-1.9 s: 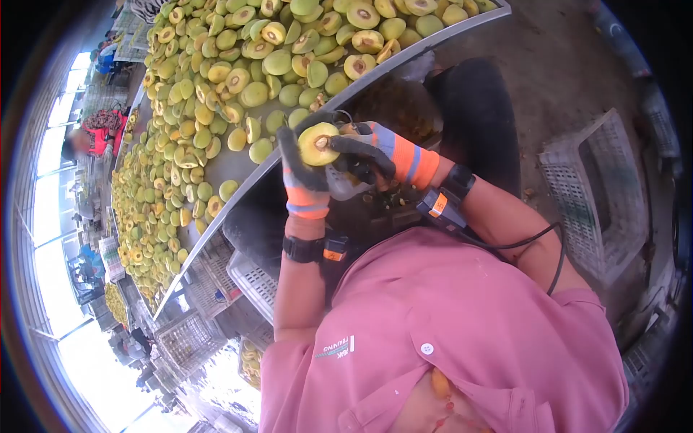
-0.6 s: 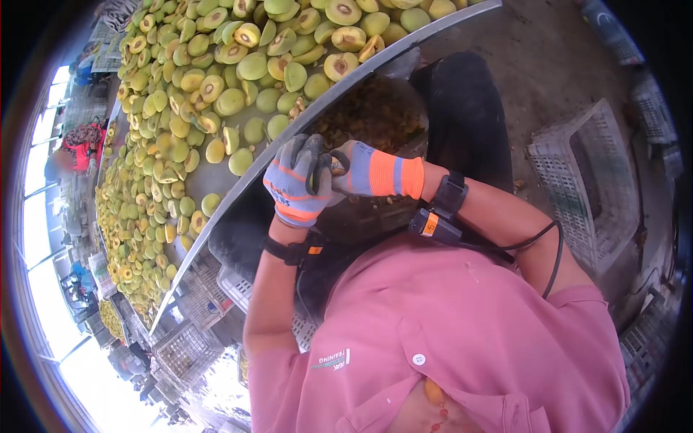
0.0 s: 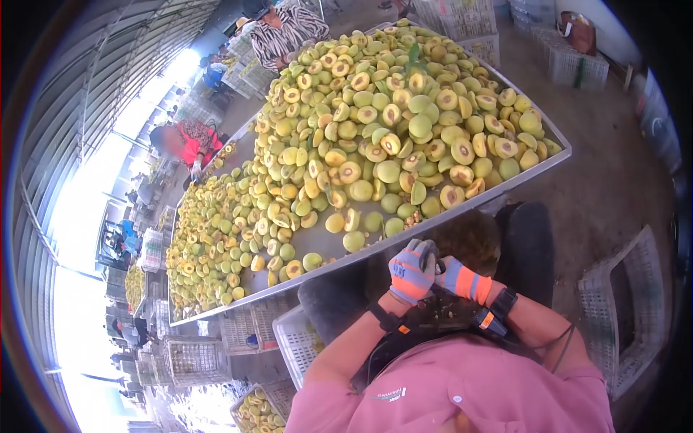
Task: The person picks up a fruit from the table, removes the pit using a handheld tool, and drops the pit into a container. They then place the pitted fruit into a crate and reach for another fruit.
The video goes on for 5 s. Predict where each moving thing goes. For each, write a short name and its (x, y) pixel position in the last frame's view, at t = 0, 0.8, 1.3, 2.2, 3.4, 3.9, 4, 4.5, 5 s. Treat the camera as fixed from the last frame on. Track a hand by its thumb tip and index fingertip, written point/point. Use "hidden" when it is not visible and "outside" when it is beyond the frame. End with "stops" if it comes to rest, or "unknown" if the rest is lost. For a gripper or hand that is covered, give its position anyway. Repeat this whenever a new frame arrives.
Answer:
wooden-handled pitting tool: (439, 266) (444, 278) (447, 286) (440, 275) (455, 263) (435, 260) (436, 251) (437, 258) (437, 257)
green-yellow fruit half: (352, 220) (352, 220) (352, 220) (352, 220) (352, 220) (357, 219) (387, 238) (415, 266) (417, 268)
left hand: (429, 253)/(430, 244) (432, 289)/(445, 272) (442, 278)/(452, 267) (424, 266)/(427, 259) (302, 284)/(289, 276) (363, 230)/(357, 213) (386, 253)/(390, 232) (412, 257)/(417, 248) (409, 254)/(419, 252)
right hand: (423, 277)/(426, 279) (434, 303)/(423, 292) (442, 303)/(435, 300) (437, 292)/(435, 297) (449, 280)/(454, 274) (431, 271)/(434, 270) (427, 257)/(426, 262) (422, 268)/(422, 262) (422, 270)/(425, 264)

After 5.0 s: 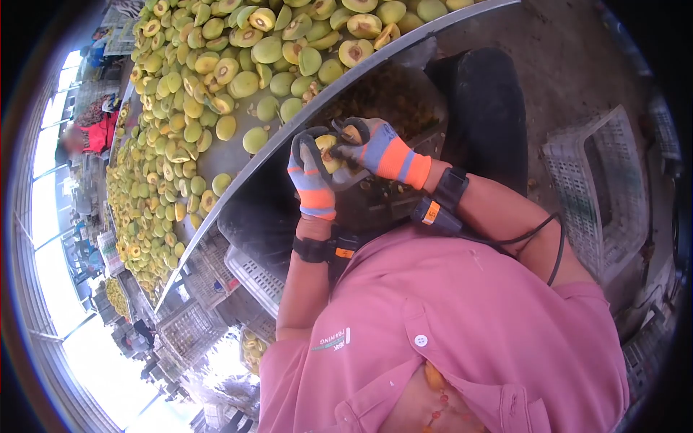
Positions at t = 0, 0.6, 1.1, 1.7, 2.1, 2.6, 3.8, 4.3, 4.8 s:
wooden-handled pitting tool: (350, 132) (351, 136) (351, 140) (349, 150) (354, 157) (362, 175) (368, 142) (362, 140) (356, 138)
green-yellow fruit half: (256, 140) (256, 140) (256, 140) (256, 140) (256, 140) (256, 140) (256, 140) (276, 140) (306, 142)
left hand: (308, 139)/(322, 132) (302, 129)/(324, 125) (324, 141)/(320, 132) (315, 132)/(329, 130) (333, 137)/(342, 137) (349, 160)/(356, 155) (213, 221)/(195, 221) (251, 127)/(241, 116) (306, 140)/(299, 129)
right hand: (333, 154)/(338, 144) (341, 154)/(341, 143) (339, 155)/(344, 152) (343, 167)/(351, 168) (351, 183)/(354, 186) (359, 195)/(361, 193) (348, 145)/(356, 156) (353, 151)/(358, 149) (345, 159)/(348, 158)

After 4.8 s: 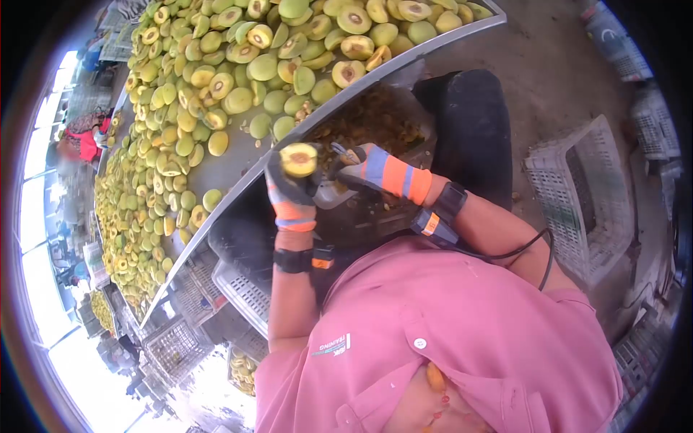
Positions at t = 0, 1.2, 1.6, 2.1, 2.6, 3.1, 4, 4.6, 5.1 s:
wooden-handled pitting tool: (348, 156) (352, 143) (349, 152) (347, 158) (347, 161) (348, 171) (348, 174) (351, 184) (355, 178)
green-yellow fruit half: (299, 159) (328, 156) (321, 164) (321, 164) (329, 165) (333, 173) (325, 170) (331, 178) (333, 161)
left hand: (300, 157)/(293, 146) (322, 163)/(323, 136) (329, 161)/(310, 148) (329, 159)/(315, 143) (320, 152)/(327, 145) (330, 161)/(332, 154) (334, 162)/(337, 154) (343, 170)/(347, 164) (337, 154)/(333, 144)
right hand: (337, 176)/(339, 176) (333, 156)/(343, 166) (332, 168)/(337, 171) (341, 174)/(346, 176) (370, 205)/(346, 190) (344, 188)/(354, 188) (346, 192)/(348, 188) (356, 211)/(359, 207) (361, 194)/(352, 208)

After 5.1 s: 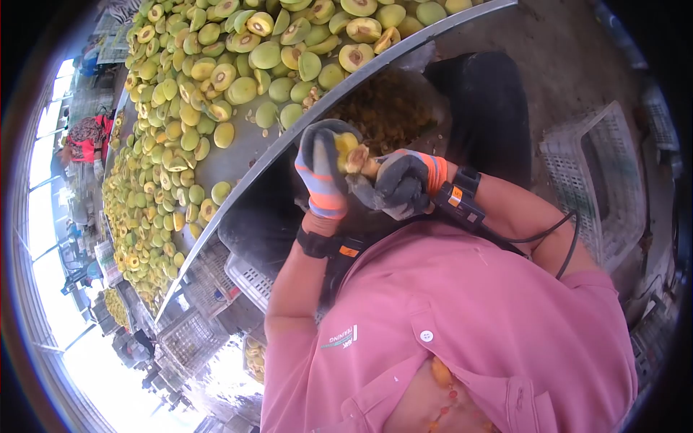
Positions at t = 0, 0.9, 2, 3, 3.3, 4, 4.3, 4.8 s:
wooden-handled pitting tool: (369, 167) (367, 151) (354, 150) (366, 170) (368, 172) (373, 179) (377, 174) (375, 144)
green-yellow fruit half: (224, 134) (221, 134) (336, 148) (346, 163) (348, 169) (355, 169) (353, 162) (323, 163)
left hand: (349, 142)/(344, 132) (224, 144)/(202, 143) (336, 150)/(338, 129) (350, 156)/(353, 150) (352, 158)/(353, 147) (359, 161)/(366, 152) (364, 161)/(369, 143) (304, 156)/(309, 144)
right hand: (377, 184)/(367, 198) (349, 157)/(364, 167) (346, 166)/(356, 169) (375, 198)/(369, 192) (381, 203)/(378, 195) (375, 205)/(376, 204) (376, 195)/(378, 204) (362, 151)/(365, 158)

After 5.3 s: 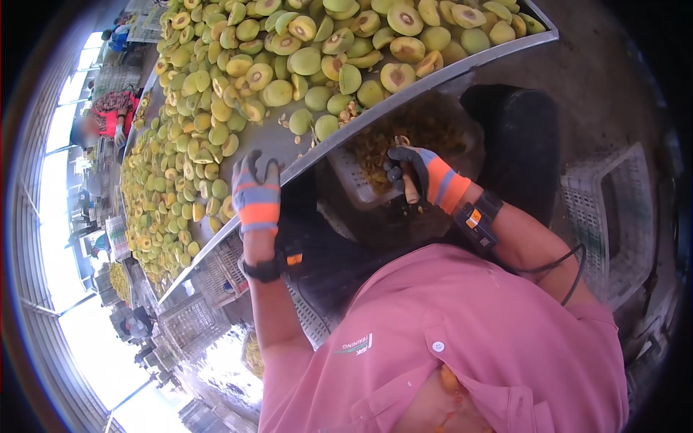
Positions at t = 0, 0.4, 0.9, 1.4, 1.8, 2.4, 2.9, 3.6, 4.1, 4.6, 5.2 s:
wooden-handled pitting tool: (406, 168) (383, 155) (387, 156) (390, 162) (401, 173) (405, 182) (403, 191) (401, 186) (386, 180) (381, 186) (387, 170)
green-yellow fruit half: (301, 121) (295, 120) (338, 151) (368, 158) (370, 155) (372, 160) (386, 166) (263, 242) (255, 263) hidden hidden
left hand: (274, 166)/(258, 155) (301, 122)/(286, 109) (340, 149)/(331, 131) (358, 150)/(368, 140) (381, 160)/(367, 135) (382, 163)/(370, 137) (365, 150)/(389, 146) (259, 236)/(255, 225) (254, 258)/(243, 252) (258, 275)/(258, 279) (259, 157)/(247, 146)
right hand: (392, 150)/(391, 162) (380, 151)/(383, 168) (381, 164)/(374, 166) (381, 171)/(381, 184) (396, 174)/(381, 182) (398, 165)/(388, 193) (401, 172)/(393, 208) (413, 176)/(377, 193) (387, 197)/(380, 175) (382, 201)/(375, 179) (388, 180)/(378, 165)

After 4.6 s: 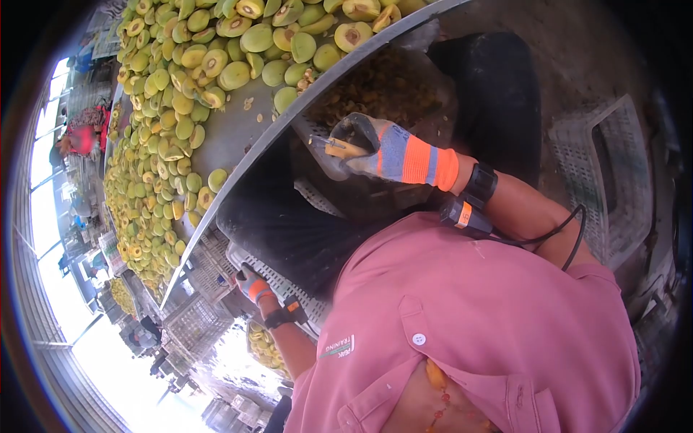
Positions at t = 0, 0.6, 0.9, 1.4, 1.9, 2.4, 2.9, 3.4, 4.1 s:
wooden-handled pitting tool: (343, 149) (349, 131) (360, 118) (345, 120) (356, 101) (348, 115) (346, 131) (348, 144) (349, 146)
green-yellow fruit half: hidden hidden hidden (265, 120) (319, 121) (328, 136) (322, 134) (330, 139) (321, 136)
left hand: (243, 263)/(245, 267) (218, 142)/(206, 133) (248, 74)/(221, 65) (277, 122)/(273, 107) (305, 117)/(313, 100) (329, 128)/(317, 110) (308, 126)/(306, 111) (316, 125)/(325, 120) (328, 123)/(330, 114)
right hand: (346, 165)/(337, 143) (351, 141)/(339, 127) (352, 129)/(351, 128) (341, 137)/(336, 132) (344, 125)/(339, 108) (336, 131)/(335, 128) (342, 152)/(339, 143) (359, 160)/(356, 148) (342, 164)/(354, 163)

